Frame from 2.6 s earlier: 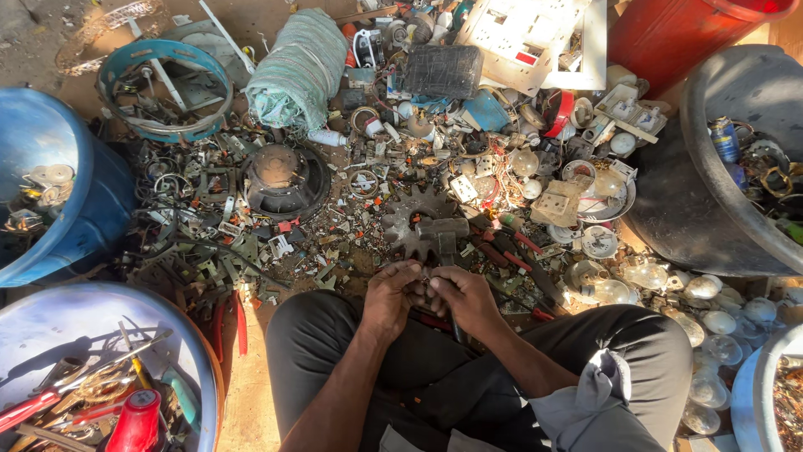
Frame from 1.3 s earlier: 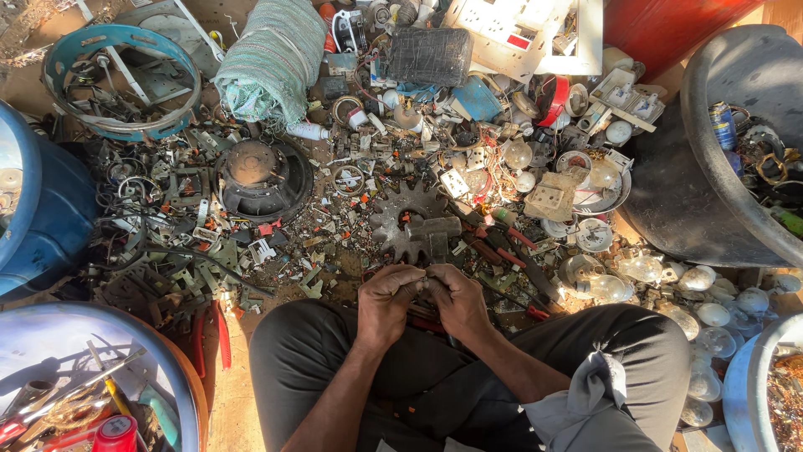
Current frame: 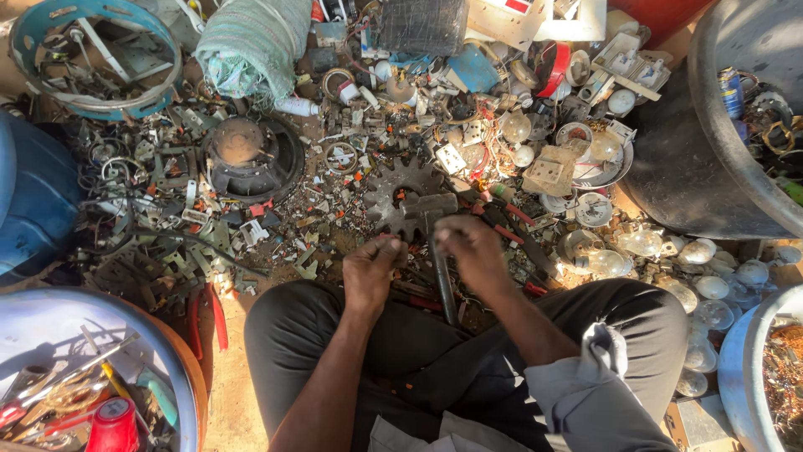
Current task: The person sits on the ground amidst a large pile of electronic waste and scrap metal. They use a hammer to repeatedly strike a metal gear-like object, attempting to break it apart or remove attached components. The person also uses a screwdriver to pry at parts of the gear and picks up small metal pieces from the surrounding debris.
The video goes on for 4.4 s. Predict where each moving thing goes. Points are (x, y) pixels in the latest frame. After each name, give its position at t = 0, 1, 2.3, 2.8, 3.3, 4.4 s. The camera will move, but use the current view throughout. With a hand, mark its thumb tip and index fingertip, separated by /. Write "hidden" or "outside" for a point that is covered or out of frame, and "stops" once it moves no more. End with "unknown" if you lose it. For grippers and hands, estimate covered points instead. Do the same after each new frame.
small round electrical component: (393, 252) (376, 241) (387, 232) (387, 230) (386, 236) (389, 240)
left hand: (396, 242)/(401, 240) (362, 231)/(372, 228) (386, 237)/(395, 232) stops
right hand: (447, 233)/(442, 230) (425, 265)/(425, 250) (422, 257)/(412, 252) (423, 260)/(414, 257) (420, 264)/(416, 245) (423, 262)/(433, 250)

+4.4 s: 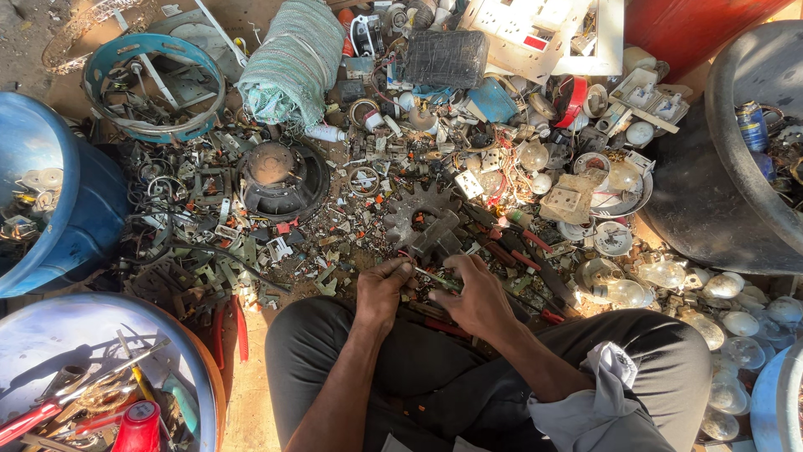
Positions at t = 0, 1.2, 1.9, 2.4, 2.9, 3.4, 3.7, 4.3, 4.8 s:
small green-handled screwdriver: (442, 281) (444, 281) (447, 278) (452, 271) (453, 267) (451, 267) (451, 265) (461, 259) (443, 281)
small round electrical component: (408, 265) (403, 266) (413, 261) (426, 271) (427, 273) (429, 276) (428, 275) (421, 271) (410, 258)
left hand: (408, 265)/(414, 261) (404, 268)/(409, 261) (416, 265)/(422, 262) (423, 267)/(428, 265) (424, 270)/(430, 267) (426, 270)/(430, 268) (424, 270)/(429, 269) (418, 266)/(424, 264) (407, 258)/(415, 261)
right hand: (440, 288)/(449, 277) (442, 290)/(448, 277) (444, 283)/(449, 273) (433, 275)/(429, 275) (436, 271)/(434, 275) (435, 273)/(434, 270) (437, 272)/(435, 273) (445, 270)/(446, 253) (445, 290)/(441, 271)

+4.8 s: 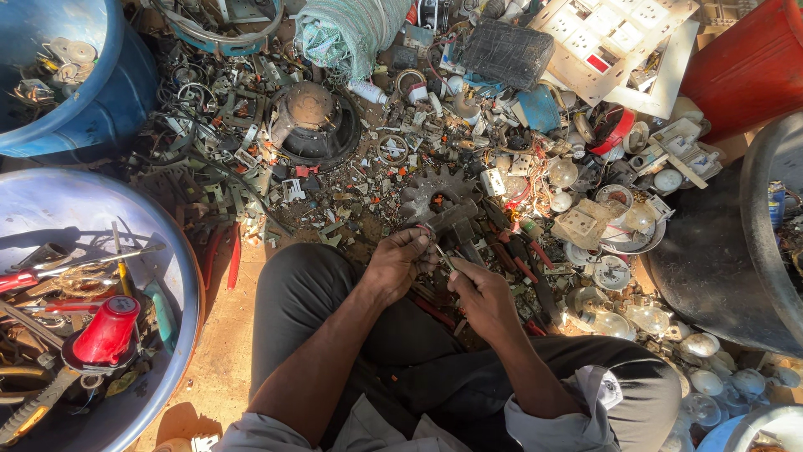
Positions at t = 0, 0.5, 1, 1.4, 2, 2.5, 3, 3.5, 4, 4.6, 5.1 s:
right hand: (453, 275)/(452, 257) (451, 277)/(451, 259) (450, 282)/(450, 263) (445, 282)/(446, 264) (446, 279)/(439, 267) (445, 278)/(447, 260) (451, 271)/(451, 270) (450, 269)/(458, 263) (454, 274)/(468, 257) (455, 269)/(466, 255) (446, 263)/(452, 256)

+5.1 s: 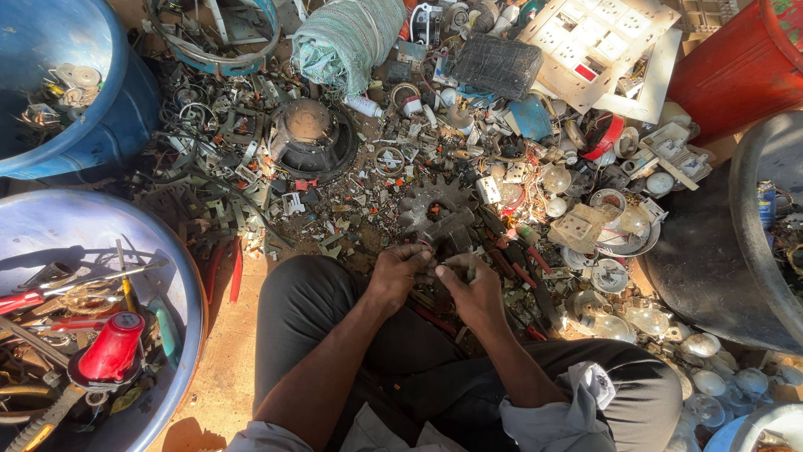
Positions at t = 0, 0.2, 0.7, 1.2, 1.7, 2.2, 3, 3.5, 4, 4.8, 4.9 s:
small green-handled screwdriver: (462, 271) (457, 273) (454, 266) (455, 262) (456, 260) (473, 253) (487, 260) (472, 256) (468, 265) stops
small round electrical component: (428, 260) (432, 263) (431, 263) (431, 266) (431, 264) (442, 268) (452, 272) (444, 265) stops
left hand: (425, 253)/(431, 256) (429, 257)/(435, 260) (430, 257)/(436, 260) (429, 256)/(434, 258) (426, 253)/(431, 256) (435, 262)/(441, 259) (450, 261)/(458, 265) (442, 262)/(447, 257) (438, 254)/(449, 254) stops
right hand: (442, 271)/(448, 264) (440, 268)/(442, 264) (442, 270)/(443, 265) (441, 267)/(438, 264) (446, 265)/(444, 260) (452, 258)/(448, 256) (464, 261)/(460, 260) (456, 257)/(452, 262) stops

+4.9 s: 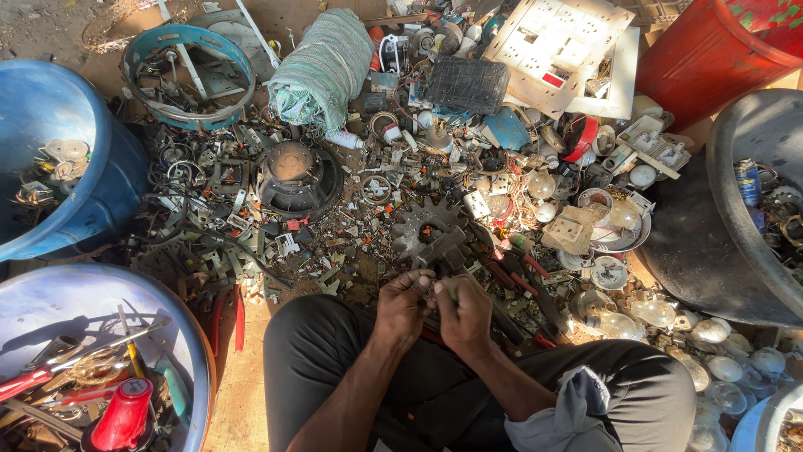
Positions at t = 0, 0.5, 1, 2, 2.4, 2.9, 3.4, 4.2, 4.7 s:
steel hammer with dark handle: (457, 264) (457, 264) (457, 264) (457, 277) (447, 268) (442, 261) (436, 265) (435, 264) (446, 268)
small green-handled screwdriver: (455, 290) (458, 274) (516, 252) hidden hidden hidden hidden hidden hidden
small round electrical component: (432, 288) (416, 281) (418, 276) (404, 255) stops
left hand: (427, 278)/(436, 277) (410, 270)/(418, 269) (410, 271)/(417, 270) (405, 257)/(403, 252) stops
right hand: (447, 280)/(446, 286) (445, 288)/(444, 287) (502, 263)/(511, 249) (457, 298)/(476, 278) (446, 289)/(456, 272) (444, 284)/(457, 252) stops

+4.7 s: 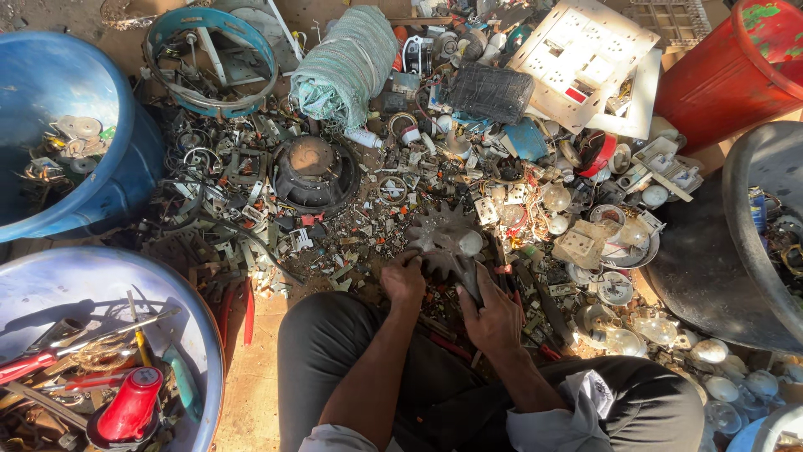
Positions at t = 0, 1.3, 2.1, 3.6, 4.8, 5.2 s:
steel hammer with dark handle: (468, 272) (452, 276) (456, 268) (497, 302) stops
left hand: (415, 257)/(413, 252) (415, 258)/(416, 256) (415, 259)/(416, 256) (434, 266)/(440, 273) (432, 282)/(438, 270) (436, 287)/(444, 279)
right hand: (459, 293)/(476, 263) (453, 300)/(467, 270) (453, 294)/(469, 267) (459, 344)/(453, 345) (790, 427)/(781, 423) (744, 436)/(745, 418)

